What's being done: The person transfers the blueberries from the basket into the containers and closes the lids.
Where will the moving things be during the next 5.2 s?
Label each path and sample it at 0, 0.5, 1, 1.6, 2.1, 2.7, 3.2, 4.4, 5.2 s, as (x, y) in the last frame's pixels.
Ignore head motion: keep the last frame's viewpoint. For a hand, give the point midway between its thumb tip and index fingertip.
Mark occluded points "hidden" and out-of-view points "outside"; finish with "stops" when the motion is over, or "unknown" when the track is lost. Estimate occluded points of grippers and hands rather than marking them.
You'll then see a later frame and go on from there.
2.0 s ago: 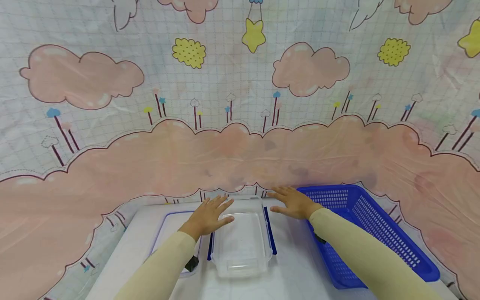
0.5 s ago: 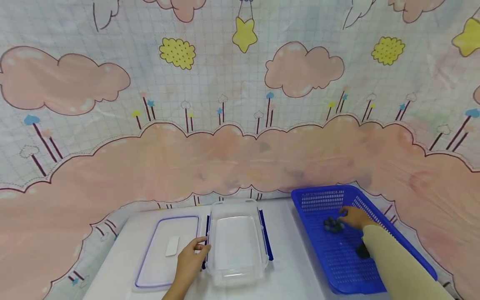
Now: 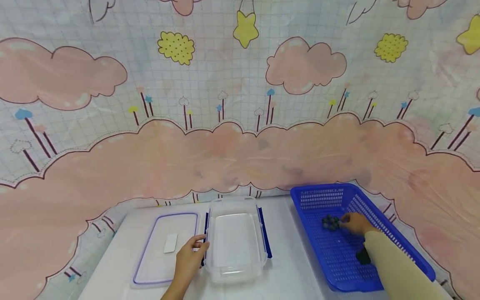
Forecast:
blueberry: hidden (339, 221) (341, 222) (342, 219) (339, 214) (333, 211) (322, 211) (291, 213) (267, 220)
right hand: (336, 223) (336, 224) (337, 224) (338, 219) (334, 215) (328, 212) (316, 212) (284, 214) (261, 221)

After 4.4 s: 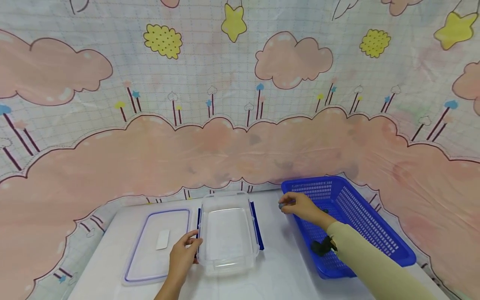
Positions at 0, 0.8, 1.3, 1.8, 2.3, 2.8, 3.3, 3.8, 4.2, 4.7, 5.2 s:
blueberry: (281, 206) (258, 214) (244, 217) (232, 228) (223, 231) (216, 226) (213, 226) (207, 246) stops
right hand: (275, 207) (253, 215) (239, 217) (227, 227) (220, 232) (213, 227) (209, 226) (205, 229) (229, 201) (303, 180) (323, 204)

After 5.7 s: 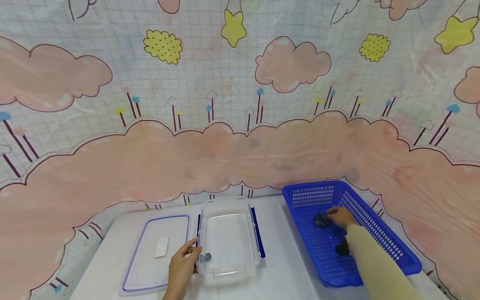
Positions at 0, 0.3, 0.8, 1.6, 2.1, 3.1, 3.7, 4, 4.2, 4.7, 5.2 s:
blueberry: hidden (328, 216) (330, 215) (320, 198) (309, 200) (272, 200) (244, 211) (233, 214) (227, 216) (217, 223) (215, 238)
right hand: (323, 214) (323, 215) (325, 211) (313, 197) (302, 199) (267, 200) (239, 211) (228, 214) (222, 217) (212, 223) (211, 223)

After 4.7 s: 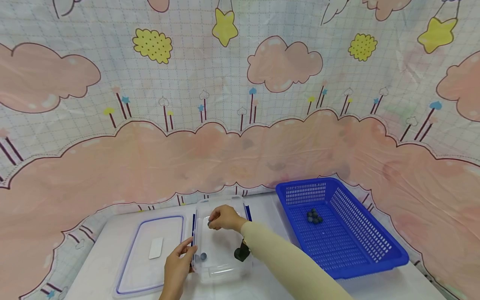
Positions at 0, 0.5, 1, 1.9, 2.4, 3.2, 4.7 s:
blueberry: (209, 224) (208, 240) stops
blueberry: hidden hidden hidden hidden hidden (313, 211) (303, 204)
right hand: (204, 225) (203, 224) (243, 191) (310, 196) (312, 207) (310, 210) (298, 206)

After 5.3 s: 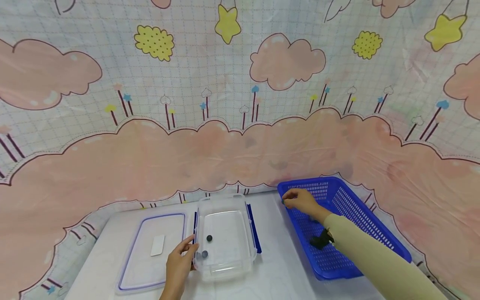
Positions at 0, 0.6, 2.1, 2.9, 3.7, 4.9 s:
blueberry: (283, 202) (252, 204) (209, 223) stops
right hand: (278, 201) (247, 203) (213, 216) (281, 181) (316, 208) (314, 209)

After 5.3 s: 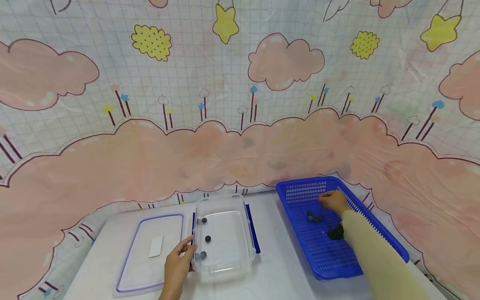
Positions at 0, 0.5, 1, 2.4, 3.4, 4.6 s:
blueberry: (320, 199) (316, 196) (302, 196) (265, 203) (222, 212) (205, 227)
right hand: (314, 199) (310, 195) (295, 195) (259, 203) (217, 212) (278, 183)

